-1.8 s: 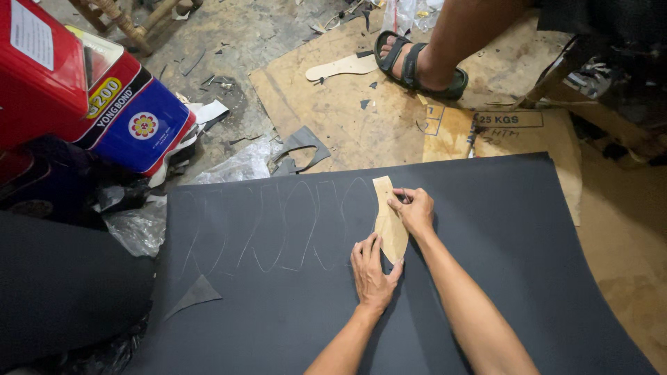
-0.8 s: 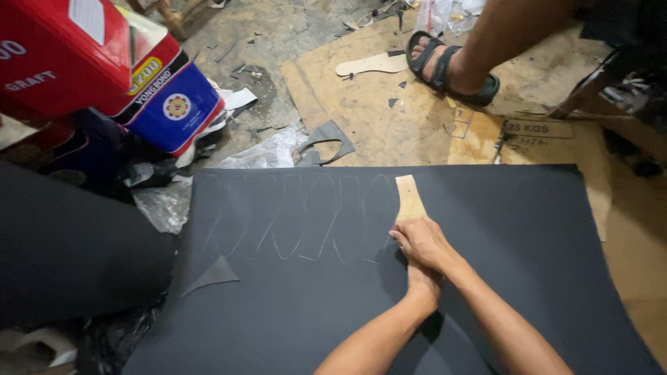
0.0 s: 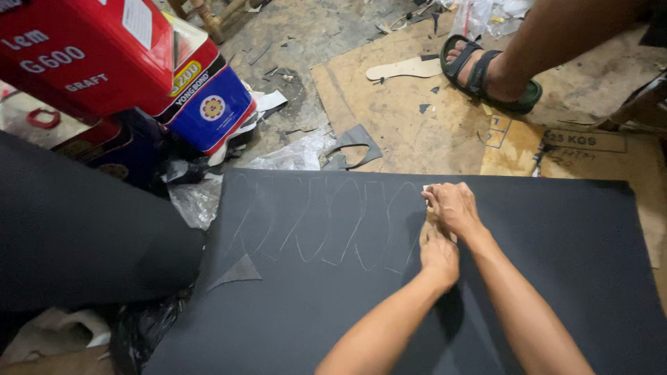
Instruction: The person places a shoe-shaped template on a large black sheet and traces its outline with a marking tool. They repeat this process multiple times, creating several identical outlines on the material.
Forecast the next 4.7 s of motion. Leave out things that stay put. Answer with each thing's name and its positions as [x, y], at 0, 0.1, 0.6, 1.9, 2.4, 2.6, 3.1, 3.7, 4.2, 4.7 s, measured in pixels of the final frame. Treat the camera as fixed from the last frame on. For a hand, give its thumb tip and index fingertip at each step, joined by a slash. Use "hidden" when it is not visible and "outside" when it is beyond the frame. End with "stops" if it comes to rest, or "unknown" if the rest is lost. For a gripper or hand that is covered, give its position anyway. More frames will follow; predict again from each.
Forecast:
thin silver marking pen: [427, 200] [426, 196] [426, 187] [455, 218] [435, 268] [431, 260] [442, 272] [453, 228] [447, 191] [464, 231]
left hand: [450, 248]/[445, 220] [446, 240]/[441, 208] [444, 243]/[445, 217] [432, 244]/[433, 217] [430, 252]/[432, 226] [428, 246]/[431, 222] [431, 249]/[433, 222] [427, 236]/[431, 226] [425, 240]/[430, 228] [424, 244]/[422, 218]
right hand: [422, 192]/[429, 196] [420, 188]/[427, 192] [423, 178]/[427, 182] [453, 214]/[454, 216] [433, 268]/[438, 272] [428, 258]/[429, 256] [443, 269]/[442, 270] [453, 222]/[453, 225] [448, 184]/[445, 182] [463, 213]/[452, 225]

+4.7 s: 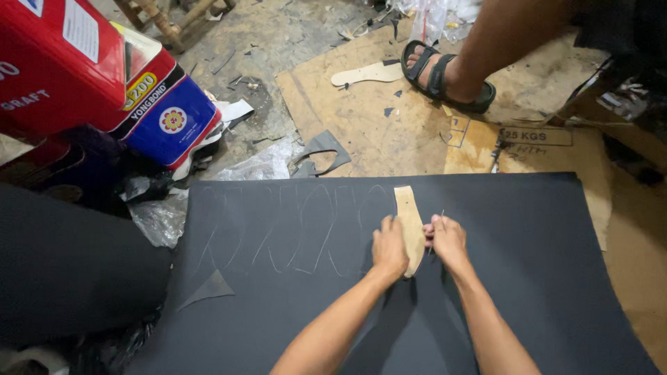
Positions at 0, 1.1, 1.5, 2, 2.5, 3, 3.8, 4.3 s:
tan shoe template with small hole: [412, 231] [391, 294] [407, 297] [410, 291] [404, 284] [397, 232] [349, 228] [325, 207]
thin silver marking pen: [437, 229] [416, 267] [433, 274] [435, 264] [438, 253] [432, 186] [369, 192] [355, 172]
large black sheet: [388, 283] [379, 272] [387, 274] [387, 264] [373, 290] stops
triangular dark gray scrap: [213, 288] [213, 288] [213, 288] [213, 288] [213, 288] [218, 258] [231, 262] [231, 262]
left hand: [400, 246]/[397, 219] [203, 372]/[172, 343] [242, 347]/[227, 356] [256, 336]/[255, 341] [227, 263]/[224, 251] [237, 263]/[226, 249] [343, 235]/[345, 238] [270, 144]/[260, 128]
right hand: [435, 212]/[426, 224] [397, 274]/[399, 269] [414, 276]/[413, 276] [424, 272]/[422, 272] [423, 257]/[416, 258] [419, 191]/[417, 204] [354, 198]/[359, 200] [341, 171]/[343, 178]

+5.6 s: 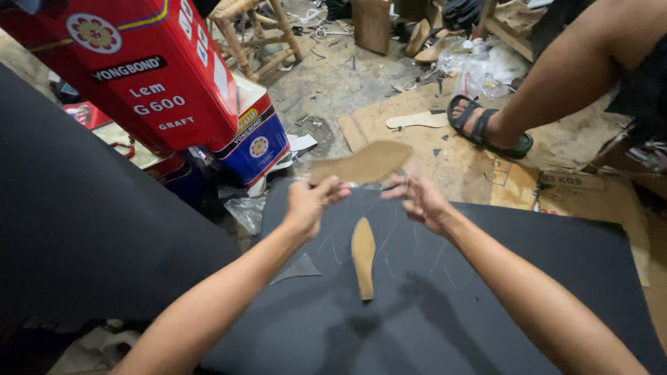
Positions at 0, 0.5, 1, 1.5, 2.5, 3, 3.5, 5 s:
creased tan shoe template: [365, 165] [396, 204] [390, 202] [402, 217] [441, 272] [426, 256] [412, 255] [413, 261]
thin silver marking pen: hidden [426, 179] [424, 198] [441, 209] [474, 280] [484, 278] [491, 281] [478, 279]
left hand: [335, 176]/[338, 178] [377, 203]/[398, 202] [378, 214]/[387, 199] [387, 229]/[393, 213] [427, 287]/[426, 267] [415, 280]/[410, 270] [406, 276]/[402, 271] [414, 286]/[410, 283]
right hand: [409, 168]/[389, 179] [411, 181]/[410, 188] [402, 204]/[412, 206] [424, 218]/[427, 219] [457, 280]/[454, 283] [468, 276]/[466, 279] [476, 278]/[474, 280] [460, 279]/[460, 279]

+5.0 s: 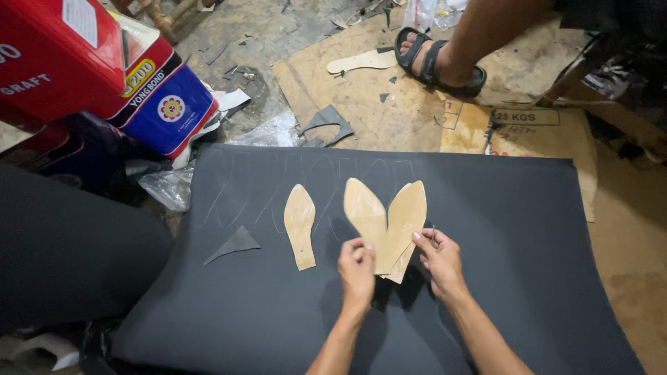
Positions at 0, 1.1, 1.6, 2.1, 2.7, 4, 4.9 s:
creased tan shoe template: [368, 221] [292, 255] [266, 272] [291, 248] [264, 225] stops
tan cardboard shoe template: [409, 235] [315, 278] [294, 274] stops
thin silver marking pen: [432, 232] [323, 261] [342, 252] [324, 255] [304, 215] [321, 218] [319, 218]
left hand: [370, 246]/[366, 244] [292, 270]/[281, 267] [245, 278]/[240, 277] [289, 260]/[287, 255] [254, 239]/[253, 241] stops
right hand: [415, 235]/[415, 234] [312, 267]/[309, 254] [346, 260]/[341, 251] [324, 269]/[329, 254] [305, 204]/[299, 220] [323, 208]/[315, 218] [320, 209]/[313, 216]

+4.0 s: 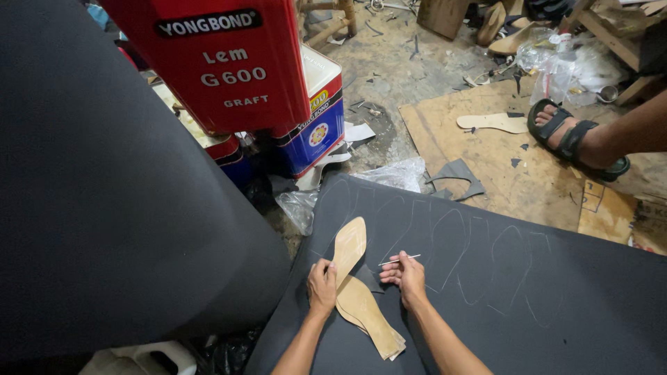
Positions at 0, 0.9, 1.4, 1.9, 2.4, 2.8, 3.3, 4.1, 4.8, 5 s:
creased tan shoe template: [347, 252] [345, 251] [343, 250] [340, 247] [339, 245] [339, 245] [317, 248] stops
thin silver marking pen: [399, 260] [397, 259] [397, 259] [397, 259] [398, 259] [401, 257] [391, 242] [353, 209] [392, 224] [411, 220]
left hand: [334, 262]/[332, 264] [329, 265]/[328, 266] [328, 265]/[327, 267] [326, 264]/[324, 265] [327, 263]/[325, 264] [328, 262]/[326, 264] [319, 270]/[318, 269] [325, 276]/[324, 277] [323, 273]/[321, 272] [322, 273]/[321, 270]
right hand: [404, 251]/[392, 258] [401, 251]/[390, 257] [401, 250]/[390, 256] [400, 251]/[390, 257] [402, 251]/[391, 257] [403, 250]/[392, 256] [382, 237]/[375, 238] [349, 208]/[348, 209] [385, 224]/[383, 226] [407, 216]/[405, 218]

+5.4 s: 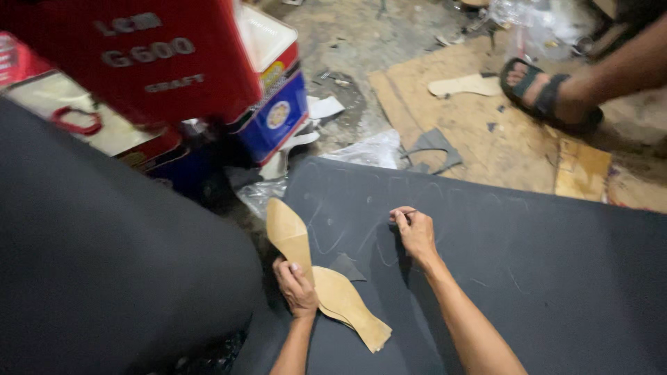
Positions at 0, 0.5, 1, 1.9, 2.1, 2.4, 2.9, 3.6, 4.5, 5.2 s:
creased tan shoe template: [292, 241] [289, 241] [401, 222] [442, 212] [446, 212] [461, 217] [566, 216] [499, 197] [501, 237] [498, 238]
thin silver marking pen: [403, 213] [418, 220] [435, 216] [482, 221] [491, 231] [509, 246] [556, 196] [561, 168] [528, 218] [523, 219]
left hand: [295, 265]/[293, 263] [290, 261]/[290, 259] [382, 226]/[369, 229] [414, 242]/[411, 225] [414, 233]/[414, 217] [426, 240]/[431, 221] [502, 253]/[521, 226] [471, 216]/[483, 210] [503, 286]/[494, 260] [505, 286]/[493, 262]
right hand: [398, 211]/[394, 212] [411, 218]/[408, 218] [431, 215]/[424, 216] [477, 218]/[471, 219] [491, 226]/[484, 227] [505, 244]/[499, 242] [550, 208]/[539, 209] [551, 172]/[532, 180] [512, 218]/[517, 214] [504, 222]/[509, 220]

